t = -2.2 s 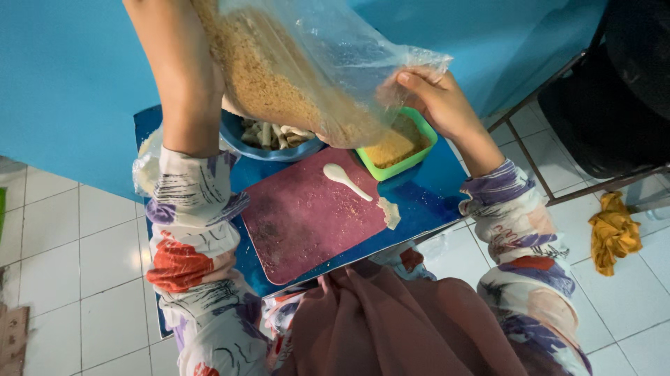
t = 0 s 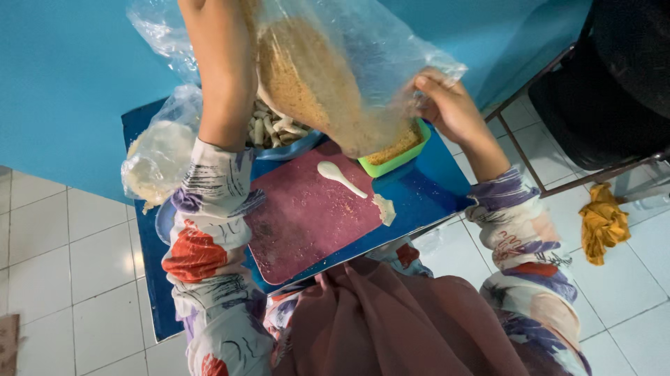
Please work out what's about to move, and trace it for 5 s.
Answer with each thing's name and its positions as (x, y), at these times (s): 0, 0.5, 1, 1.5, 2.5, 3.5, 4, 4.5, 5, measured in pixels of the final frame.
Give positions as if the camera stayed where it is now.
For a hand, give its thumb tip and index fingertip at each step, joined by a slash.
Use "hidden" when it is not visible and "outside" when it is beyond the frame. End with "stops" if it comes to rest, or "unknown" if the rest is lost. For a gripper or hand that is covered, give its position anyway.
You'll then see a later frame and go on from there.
clear plastic bag of brown crumbs: (319, 78) (282, 68) (278, 70) (275, 69) (310, 39) (377, 69) (364, 52) (369, 51) (370, 53)
right hand: (422, 77)/(411, 85) (393, 64)/(378, 73) (384, 65)/(369, 72) (379, 69)/(363, 73) (381, 17)/(364, 7) (390, 32)/(377, 31) (382, 32)/(377, 31) (375, 16)/(372, 26) outside/(374, 11)

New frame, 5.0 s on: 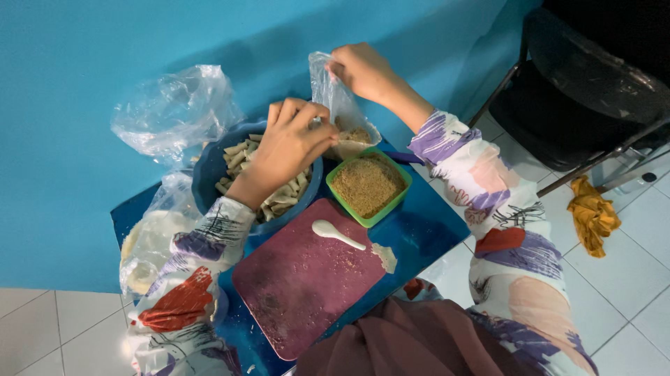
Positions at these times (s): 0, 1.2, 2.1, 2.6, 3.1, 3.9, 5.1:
clear plastic bag of brown crumbs: (340, 115) (297, 82) (298, 97) (305, 98) stops
clear plastic wrapper bag: (159, 225) (159, 225) (159, 225) (159, 225) (159, 225) (159, 225) (184, 166)
left hand: (333, 144)/(332, 137) (262, 30)/(258, 25) (241, 119)/(251, 114) (252, 190)/(245, 175) (283, 261)/(273, 239) (153, 253)/(113, 248) (142, 106)/(137, 117)

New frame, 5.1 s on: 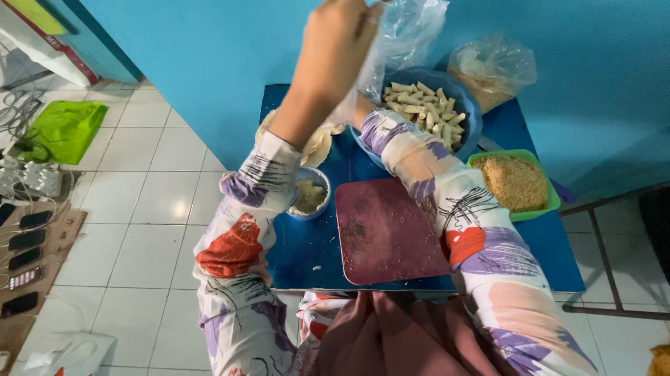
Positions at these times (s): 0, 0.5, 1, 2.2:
clear plastic wrapper bag: (356, 78) (417, 57) (299, 74) (325, 109)
folded pale pastry wrappers: hidden (316, 78) (361, 83) (386, 202)
left hand: (380, 4)/(368, 11) (303, 48)/(304, 45) (232, 44)/(240, 57) (296, 130)/(276, 113)
right hand: (301, 99)/(295, 77) (320, 67)/(314, 32) (382, 80)/(370, 61) (395, 205)/(385, 192)

